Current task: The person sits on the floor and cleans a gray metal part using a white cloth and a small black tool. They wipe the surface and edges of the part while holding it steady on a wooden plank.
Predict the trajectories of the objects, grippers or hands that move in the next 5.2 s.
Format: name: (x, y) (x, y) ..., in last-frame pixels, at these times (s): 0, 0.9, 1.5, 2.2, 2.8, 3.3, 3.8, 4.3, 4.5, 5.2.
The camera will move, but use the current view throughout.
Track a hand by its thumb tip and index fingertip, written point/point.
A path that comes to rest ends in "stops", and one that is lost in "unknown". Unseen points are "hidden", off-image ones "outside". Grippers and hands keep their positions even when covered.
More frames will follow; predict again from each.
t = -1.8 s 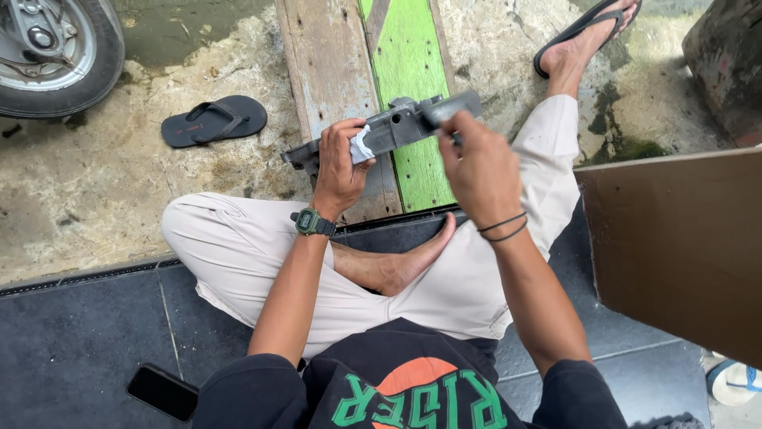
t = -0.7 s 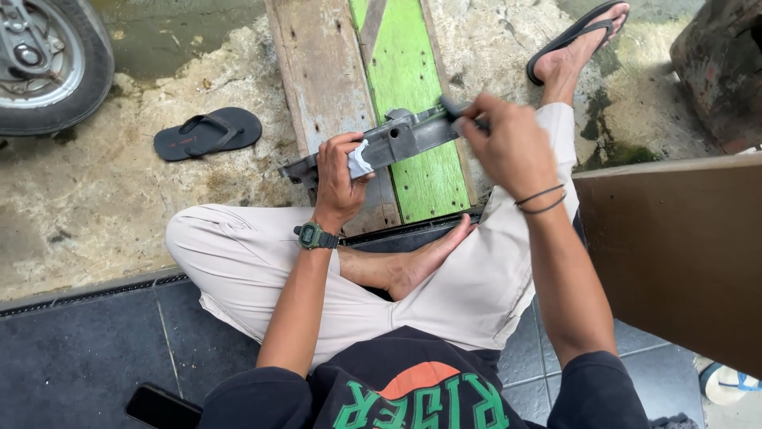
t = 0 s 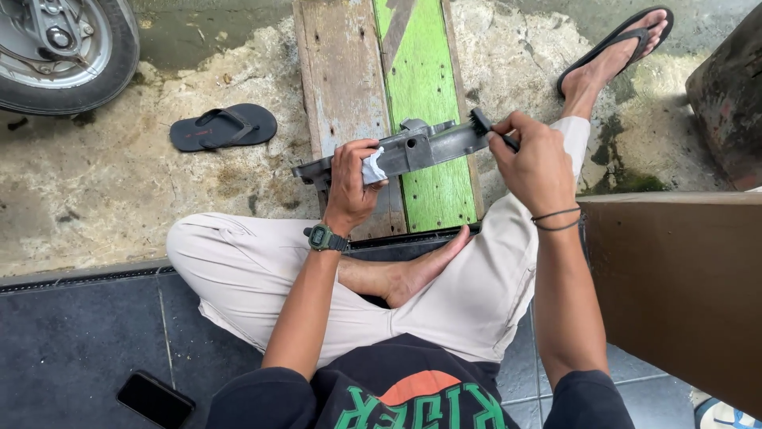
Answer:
small black brush: (498, 133) (465, 152) (458, 158) (479, 153) (479, 157) (473, 158) (458, 167) (461, 166) (466, 164) (456, 167)
right hand: (491, 139)/(493, 137) (462, 157)/(464, 153) (450, 164)/(455, 163) (470, 154)/(477, 155) (469, 158)/(474, 156) (461, 159)/(466, 159) (447, 171)/(453, 169) (451, 167)/(456, 167) (458, 161)/(463, 160) (443, 171)/(450, 169)

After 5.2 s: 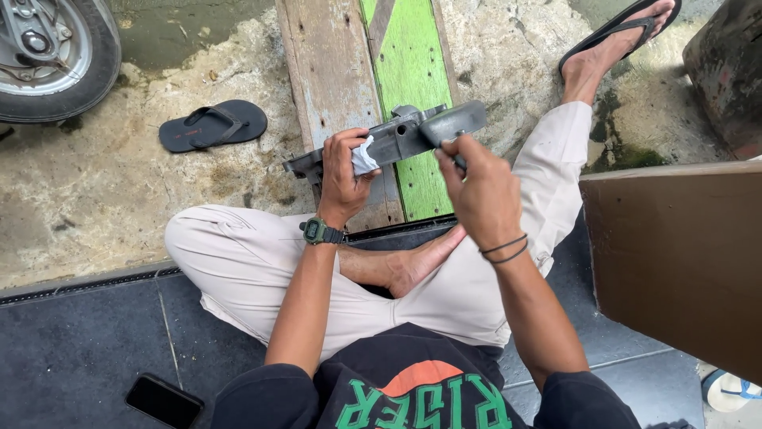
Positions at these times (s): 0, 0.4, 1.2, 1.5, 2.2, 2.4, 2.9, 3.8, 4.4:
small black brush: (449, 151) (473, 135) (454, 149) (457, 148) (474, 137) (461, 143) (445, 154) (461, 138) (452, 138)
right hand: (436, 156)/(443, 154) (465, 136)/(471, 136) (440, 154)/(446, 150) (446, 152)/(451, 148) (464, 138)/(470, 136) (451, 147)/(456, 145) (435, 155)/(441, 154) (451, 143)/(455, 139) (439, 146)/(443, 144)

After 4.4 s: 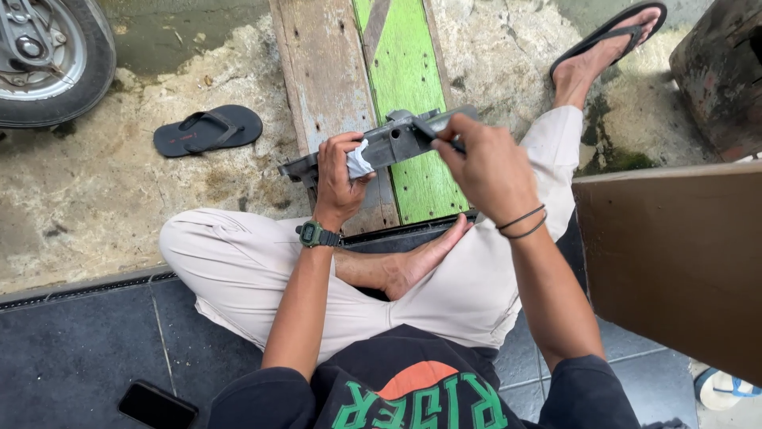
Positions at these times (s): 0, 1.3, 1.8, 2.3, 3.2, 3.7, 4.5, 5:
small black brush: (445, 141) (422, 152) (424, 153) (414, 156) (414, 165) (416, 161) (420, 165) (464, 147)
right hand: (432, 149)/(437, 146) (413, 159)/(423, 162) (419, 156)/(429, 158) (408, 163)/(417, 163) (408, 169)/(417, 166) (411, 165)/(419, 163) (415, 170)/(420, 168) (459, 149)/(462, 145)

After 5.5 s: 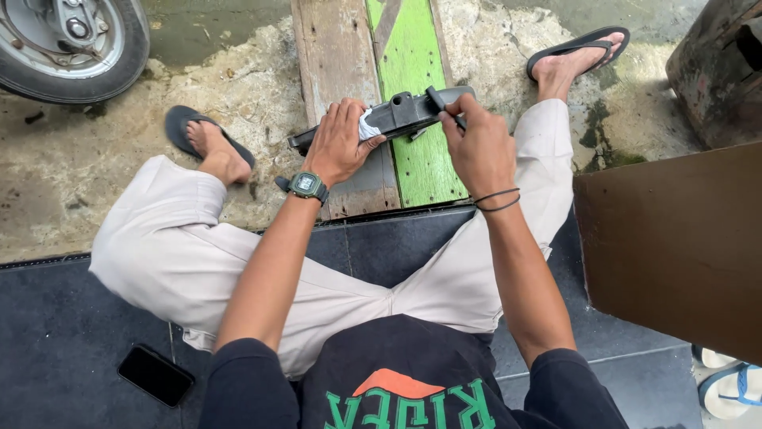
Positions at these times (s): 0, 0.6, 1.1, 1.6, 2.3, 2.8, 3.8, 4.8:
small black brush: (451, 116) (448, 116) (472, 99) (444, 116) (444, 108) (458, 116) (448, 113) (476, 88)
white cloth: (367, 126) (373, 135) (366, 126) (371, 132) (384, 140) (381, 126) stops
left hand: (387, 136)/(362, 122) (383, 153)/(362, 125) (386, 140)/(364, 119) (382, 149)/(365, 122) (399, 145)/(383, 125) (400, 134)/(379, 115) stops
right hand: (444, 117)/(447, 114) (438, 119)/(443, 119) (464, 100)/(468, 99) (435, 120)/(438, 115) (438, 109)/(441, 109) (449, 114)/(450, 112) (441, 118)/(446, 119) (476, 92)/(476, 88)

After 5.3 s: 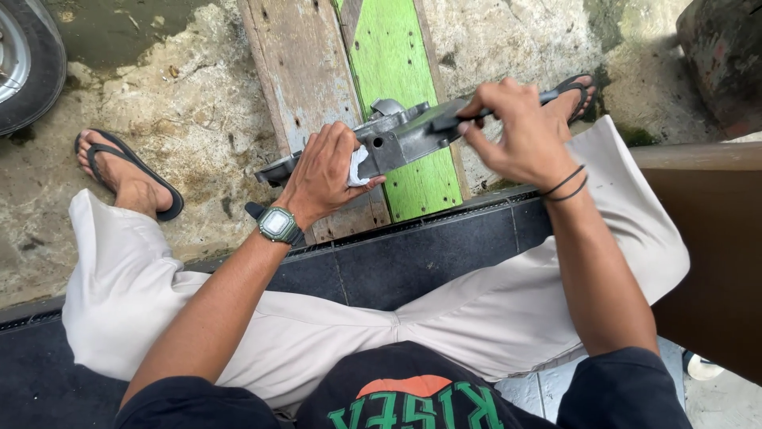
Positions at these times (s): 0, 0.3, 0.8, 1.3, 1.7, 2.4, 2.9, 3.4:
small black brush: (488, 112) (479, 109) (464, 126) (484, 107) (489, 106) (491, 108) (459, 132) (500, 101)
right hand: (462, 125)/(470, 124) (446, 124)/(460, 121) (427, 150)/(444, 135) (447, 120)/(465, 114) (448, 112)/(471, 113) (446, 113)/(469, 111) (409, 152)/(433, 140) (453, 106)/(482, 107)

